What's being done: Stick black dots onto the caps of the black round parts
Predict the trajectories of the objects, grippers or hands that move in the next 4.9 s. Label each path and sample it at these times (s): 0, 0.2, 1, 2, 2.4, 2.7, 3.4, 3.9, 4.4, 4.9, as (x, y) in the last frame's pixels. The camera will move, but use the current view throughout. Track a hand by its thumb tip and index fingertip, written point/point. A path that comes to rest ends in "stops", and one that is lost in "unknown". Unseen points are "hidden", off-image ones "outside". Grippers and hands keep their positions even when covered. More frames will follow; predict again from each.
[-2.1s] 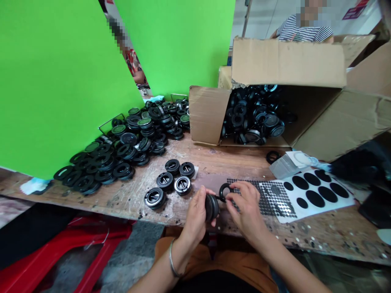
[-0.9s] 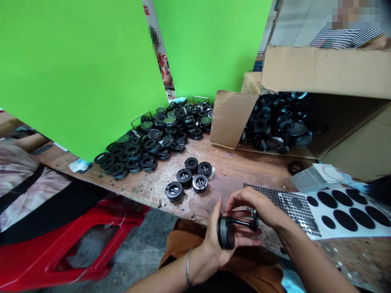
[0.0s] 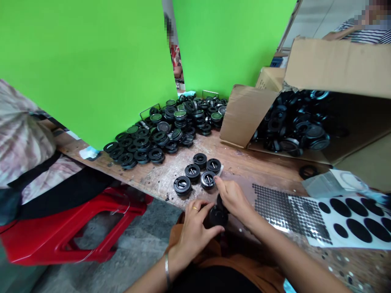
black round part with hinged ring: (217, 216) (216, 215) (209, 213) (211, 212) (199, 197) (198, 192) (201, 189) stops
black round part with hinged ring: hidden hidden hidden hidden hidden hidden hidden hidden (292, 153) (250, 193)
left hand: (222, 230)/(216, 204) (223, 229)/(216, 207) (214, 219)/(214, 201) (215, 222)/(212, 201) (200, 205)/(184, 187) (200, 198)/(186, 175) (232, 213)/(239, 201) (238, 211)/(249, 199) (241, 210)/(246, 195) (245, 193)/(243, 184)
right hand: (215, 177)/(222, 197) (207, 178)/(212, 195) (214, 200)/(212, 206) (214, 188)/(216, 190) (206, 196)/(222, 166) (201, 177)/(211, 160) (284, 158)/(280, 157) (290, 144)/(288, 133) (294, 158)/(295, 151) (250, 200)/(251, 195)

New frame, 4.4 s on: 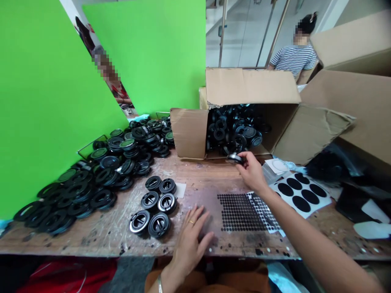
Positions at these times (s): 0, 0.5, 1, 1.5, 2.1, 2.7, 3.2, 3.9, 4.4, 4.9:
black round part with hinged ring: (236, 159) (207, 212) (188, 224) (193, 221) (202, 227) (200, 228) (195, 223) (200, 227) (197, 225) hidden
left hand: (208, 231)/(210, 212) (201, 215)/(202, 203) (182, 207)/(189, 209) (188, 205)/(194, 211) (196, 206)/(205, 214) (197, 208)/(206, 217) (189, 204)/(199, 212) stops
right hand: (238, 163)/(237, 156) (207, 221)/(209, 213) (231, 209)/(230, 213) (226, 213)/(224, 214) (210, 215)/(210, 219) (211, 232)/(199, 223) (227, 214)/(225, 217) (220, 218)/(219, 221) (218, 226)/(211, 223) (211, 229)/(202, 217)

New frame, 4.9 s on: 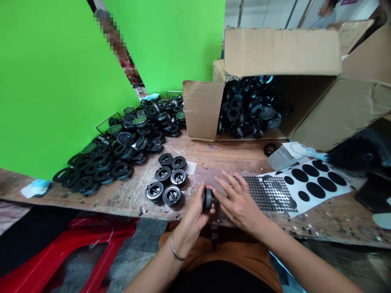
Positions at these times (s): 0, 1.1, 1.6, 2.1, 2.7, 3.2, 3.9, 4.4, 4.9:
black round part with hinged ring: hidden (201, 196) (204, 199) (206, 200) (204, 194) (202, 194) (210, 201) (206, 201) (208, 219)
right hand: (220, 202)/(211, 191) (233, 206)/(230, 209) (223, 204)/(221, 207) (217, 203)/(214, 206) (241, 200)/(237, 198) (235, 202)/(233, 204) (228, 193)/(226, 195) (229, 205)/(220, 197) (232, 205)/(219, 197)

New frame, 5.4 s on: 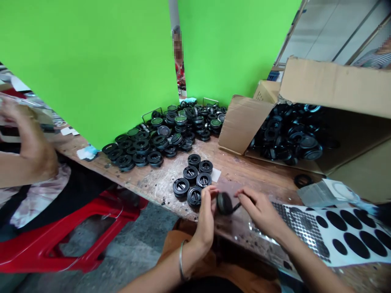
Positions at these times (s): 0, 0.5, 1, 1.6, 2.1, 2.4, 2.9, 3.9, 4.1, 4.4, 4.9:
black round part with hinged ring: (224, 203) (220, 172) (221, 174) (222, 176) (221, 171) stops
black round part with hinged ring: hidden hidden hidden hidden hidden (295, 149) (241, 186) (231, 197) (229, 200) (230, 200) (237, 206)
left hand: (210, 193)/(216, 190) (201, 196)/(204, 193) (200, 196)/(203, 194) (200, 198)/(202, 185) (208, 201)/(212, 192) (232, 214)/(236, 210) (244, 201)/(232, 176) unknown
right hand: (239, 192)/(233, 199) (218, 165)/(224, 171) (216, 168)/(218, 168) (220, 180)/(217, 166) (264, 156)/(264, 151) (294, 145)/(295, 149) (265, 186)/(269, 202) (255, 218)/(254, 220) (256, 219)/(254, 219) (258, 221)/(254, 222) (254, 213)/(253, 216)

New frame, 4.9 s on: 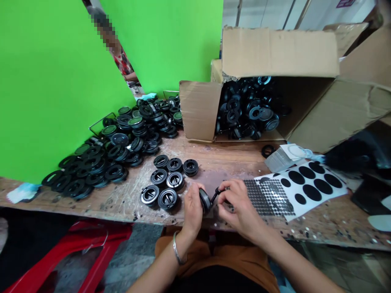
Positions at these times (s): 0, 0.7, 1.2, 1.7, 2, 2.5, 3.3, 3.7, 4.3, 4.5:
black round part with hinged ring: (206, 200) (206, 204) (203, 204) (199, 202) (201, 201) (202, 201) (210, 206) (210, 204) (217, 197) (213, 204)
left hand: (195, 183)/(205, 194) (197, 184)/(205, 196) (196, 184)/(205, 197) (194, 184)/(201, 196) (194, 183)/(200, 195) (194, 183)/(201, 195) (204, 186)/(209, 199) (204, 185)/(208, 198) (217, 193)/(219, 189) (224, 209)/(221, 196)
right hand: (224, 202)/(222, 205) (232, 212)/(223, 205) (216, 214)/(209, 213) (242, 197)/(239, 198) (236, 202)/(234, 207) (237, 200)/(235, 204) (228, 198)/(226, 202) (227, 197)/(223, 200) (235, 195)/(229, 199) (241, 190)/(235, 190)

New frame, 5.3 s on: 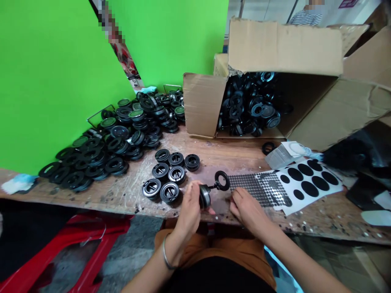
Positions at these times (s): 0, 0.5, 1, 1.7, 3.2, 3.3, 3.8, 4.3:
black round part with hinged ring: (205, 195) (216, 203) (218, 205) (201, 198) (208, 201) (208, 201) (211, 223) (214, 231)
left hand: (200, 184)/(203, 186) (208, 185)/(219, 193) (211, 190)/(223, 200) (199, 183)/(203, 188) (199, 179)/(207, 189) (199, 179)/(207, 189) (206, 187)/(220, 198) (201, 193)/(224, 195)
right hand: (234, 201)/(232, 204) (225, 192)/(224, 195) (229, 196)/(227, 199) (240, 203)/(238, 208) (230, 209)/(220, 198) (231, 209)/(221, 198) (224, 181)/(208, 183) (213, 192)/(200, 190)

